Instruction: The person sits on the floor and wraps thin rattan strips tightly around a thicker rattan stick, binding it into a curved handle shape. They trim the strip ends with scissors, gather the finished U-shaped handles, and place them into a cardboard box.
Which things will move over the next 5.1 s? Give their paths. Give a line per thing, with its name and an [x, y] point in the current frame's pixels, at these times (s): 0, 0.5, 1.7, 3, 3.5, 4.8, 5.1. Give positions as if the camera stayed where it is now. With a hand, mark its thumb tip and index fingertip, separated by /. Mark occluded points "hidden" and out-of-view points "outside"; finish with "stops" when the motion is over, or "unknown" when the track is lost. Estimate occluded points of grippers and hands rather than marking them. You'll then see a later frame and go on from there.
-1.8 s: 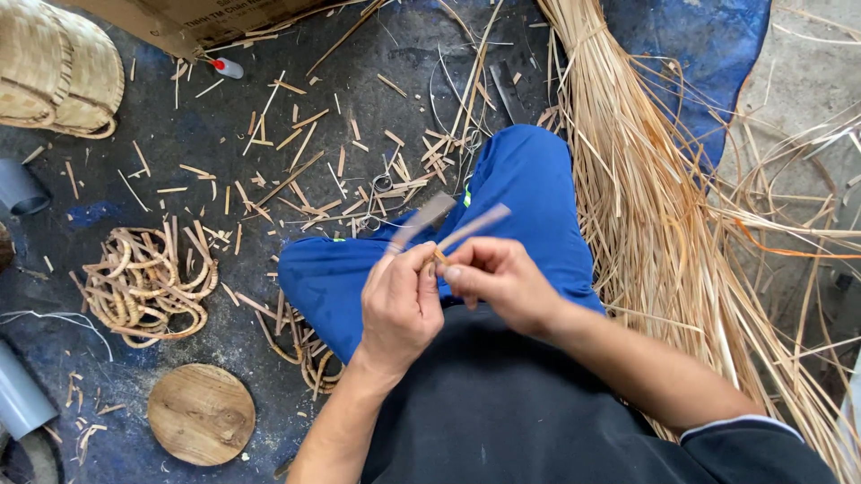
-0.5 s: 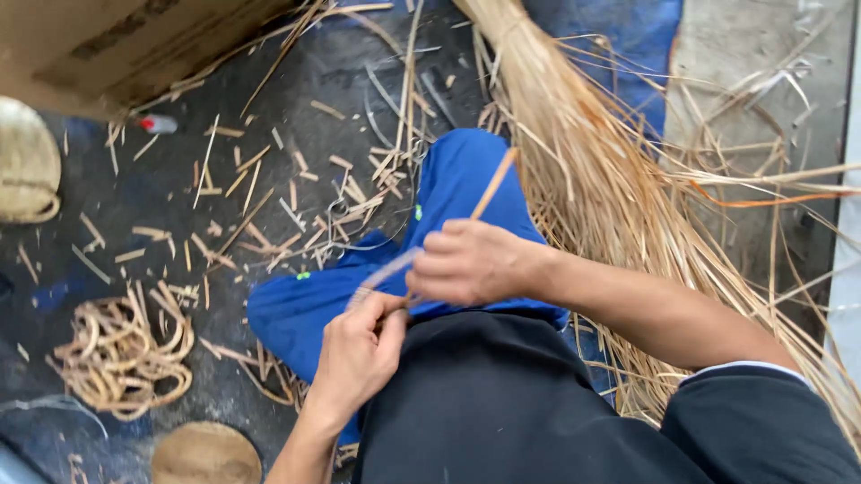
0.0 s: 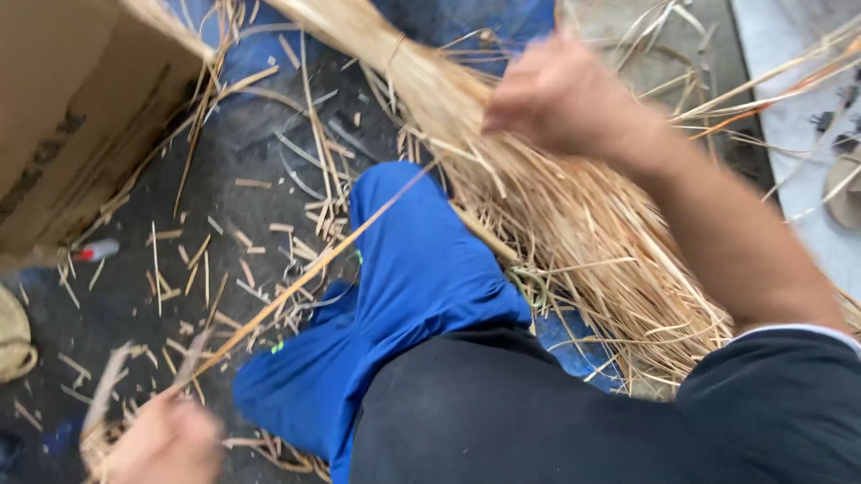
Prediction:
U-shaped wrapped rattan handle: [134, 410] [304, 374] [338, 337] [361, 335] [363, 337] [376, 353] [373, 353]
long thin rattan strip: [323, 262] [359, 149] [389, 185] [361, 241] [342, 195] stops
left hand: [228, 378]/[228, 376] [303, 388]/[305, 380] [338, 343]/[342, 340] [361, 339]/[364, 333] [363, 339]/[365, 334] [388, 370]/[394, 357] [388, 371]/[397, 359]
right hand: [493, 124]/[498, 126] outside [500, 269]/[501, 259] [482, 345]/[511, 336] [465, 346]/[487, 342] [410, 329]/[403, 336] [415, 349]/[406, 358]

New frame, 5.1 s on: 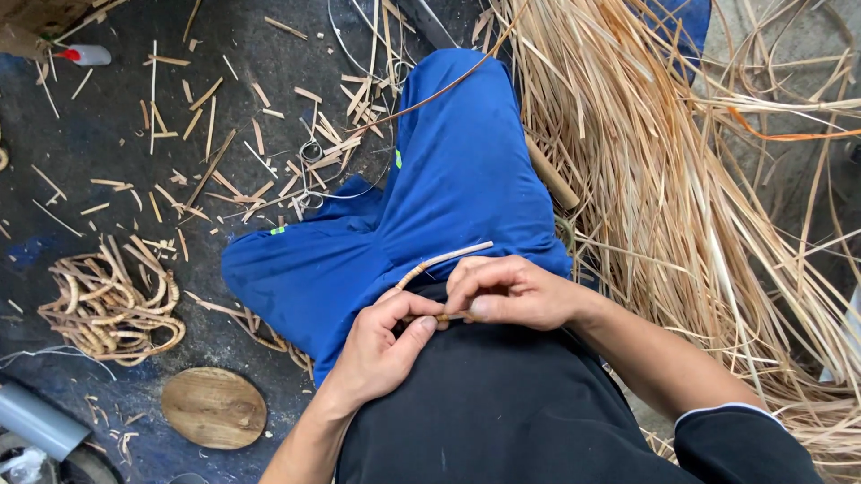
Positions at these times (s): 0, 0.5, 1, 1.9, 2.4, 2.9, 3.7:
right hand: [474, 314]/[457, 316] [468, 307]/[476, 308] [465, 303]/[471, 306] [458, 302]/[458, 305] [452, 298]/[455, 298] [453, 317]/[449, 294] [451, 298]/[447, 302]

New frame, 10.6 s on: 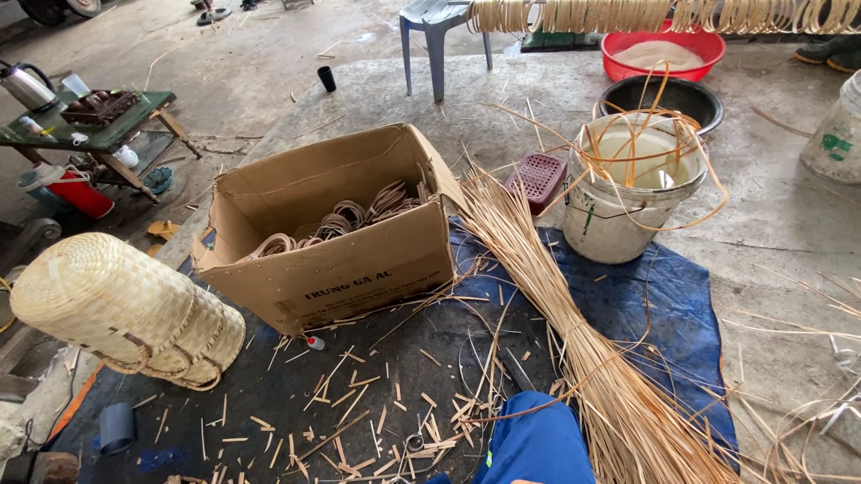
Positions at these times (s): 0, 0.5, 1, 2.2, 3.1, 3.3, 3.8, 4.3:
U-shaped wrapped rattan handle: hidden hidden outside outside outside outside [463, 481] outside

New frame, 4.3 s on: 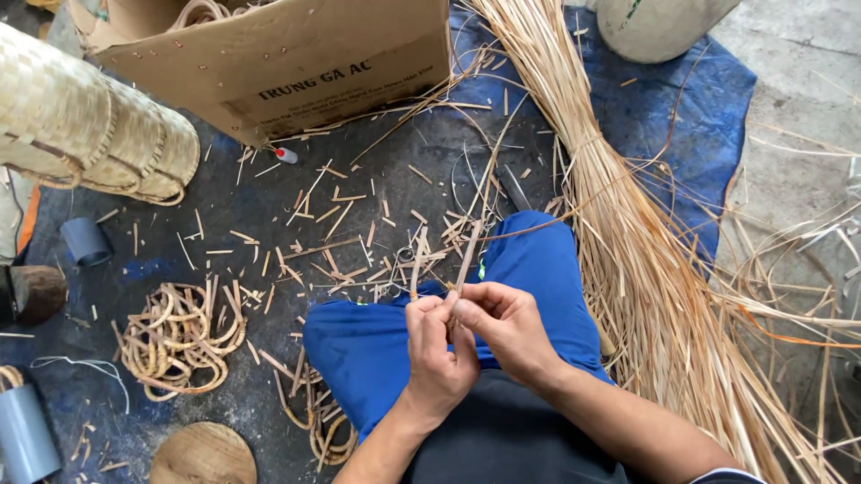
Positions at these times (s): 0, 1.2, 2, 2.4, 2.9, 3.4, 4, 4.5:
U-shaped wrapped rattan handle: [444, 304] [452, 420] [460, 405] [470, 410] [479, 431] [467, 379] [460, 399] [410, 354]
left hand: [458, 319]/[451, 296] [435, 414]/[445, 404] [437, 397]/[442, 389] [449, 397]/[448, 379] [477, 453]/[455, 442] [435, 361]/[442, 337] [426, 383]/[428, 373] [383, 369]/[380, 344]
right hand: [461, 303]/[452, 298] [458, 408]/[468, 411] [489, 402]/[515, 392] [478, 394]/[495, 382] [498, 462]/[534, 446] [473, 368]/[472, 365] [486, 367]/[489, 348] [562, 315]/[568, 299]

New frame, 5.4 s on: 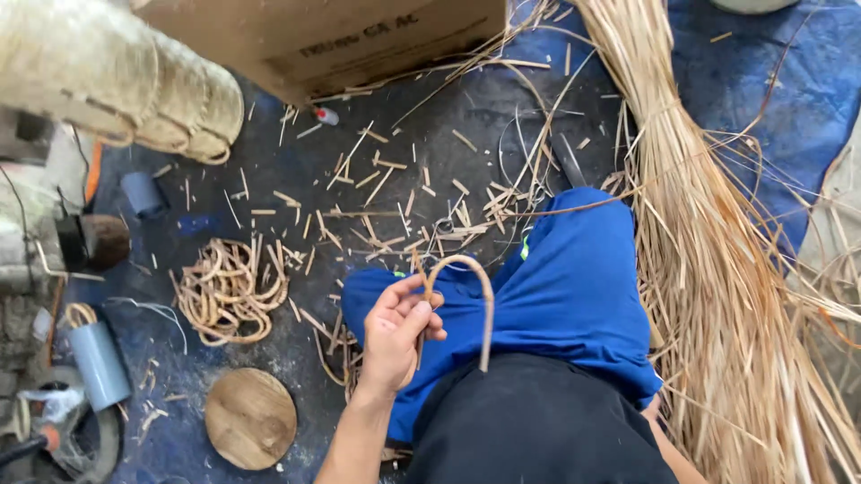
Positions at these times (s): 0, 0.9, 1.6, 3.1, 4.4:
U-shaped wrapped rattan handle: [455, 282] [448, 305] [448, 313] hidden hidden
large cardboard box: [343, 43] [343, 43] [343, 43] [326, 7] outside
left hand: [421, 303]/[419, 279] [427, 310]/[432, 283] [426, 318]/[425, 282] [350, 386]/[345, 383] [334, 63]/[305, 10]
right hand: [621, 364]/[629, 357] [577, 344]/[580, 308] [558, 335]/[577, 319] outside outside

